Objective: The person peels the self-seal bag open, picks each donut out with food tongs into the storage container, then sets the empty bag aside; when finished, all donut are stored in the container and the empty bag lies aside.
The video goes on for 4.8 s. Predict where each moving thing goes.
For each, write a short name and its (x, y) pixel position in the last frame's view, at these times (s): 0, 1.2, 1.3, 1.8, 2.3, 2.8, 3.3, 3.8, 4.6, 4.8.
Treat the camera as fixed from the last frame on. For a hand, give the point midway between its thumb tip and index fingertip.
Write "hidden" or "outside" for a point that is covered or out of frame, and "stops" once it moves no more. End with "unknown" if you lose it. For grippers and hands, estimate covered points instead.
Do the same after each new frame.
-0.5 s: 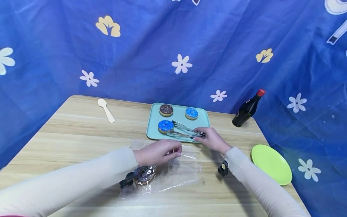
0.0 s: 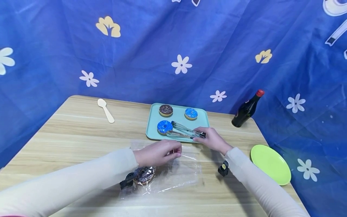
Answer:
metal food tongs: (186, 132) (221, 157) (220, 159) (202, 162) (186, 163) (178, 168) (176, 170) (172, 171) (182, 167) (190, 166)
chocolate sprinkle donut: (145, 175) (145, 175) (145, 175) (145, 175) (145, 175) (145, 175) (145, 175) (145, 174) (152, 170) (160, 167)
left hand: (171, 157) (172, 157) (172, 157) (173, 156) (173, 158) (172, 156) (173, 156) (172, 155) (166, 156) (163, 154)
right hand: (184, 136) (222, 161) (221, 165) (203, 167) (186, 170) (177, 168) (176, 170) (173, 169) (181, 168) (188, 167)

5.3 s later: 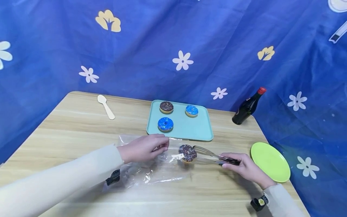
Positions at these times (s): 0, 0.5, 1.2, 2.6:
metal food tongs: (214, 157) (223, 139) (213, 134) (225, 128)
chocolate sprinkle donut: (188, 153) (202, 127) (193, 126) (193, 126)
left hand: (158, 150) (156, 152) (156, 166) (156, 169)
right hand: (212, 161) (220, 146) (211, 139) (221, 136)

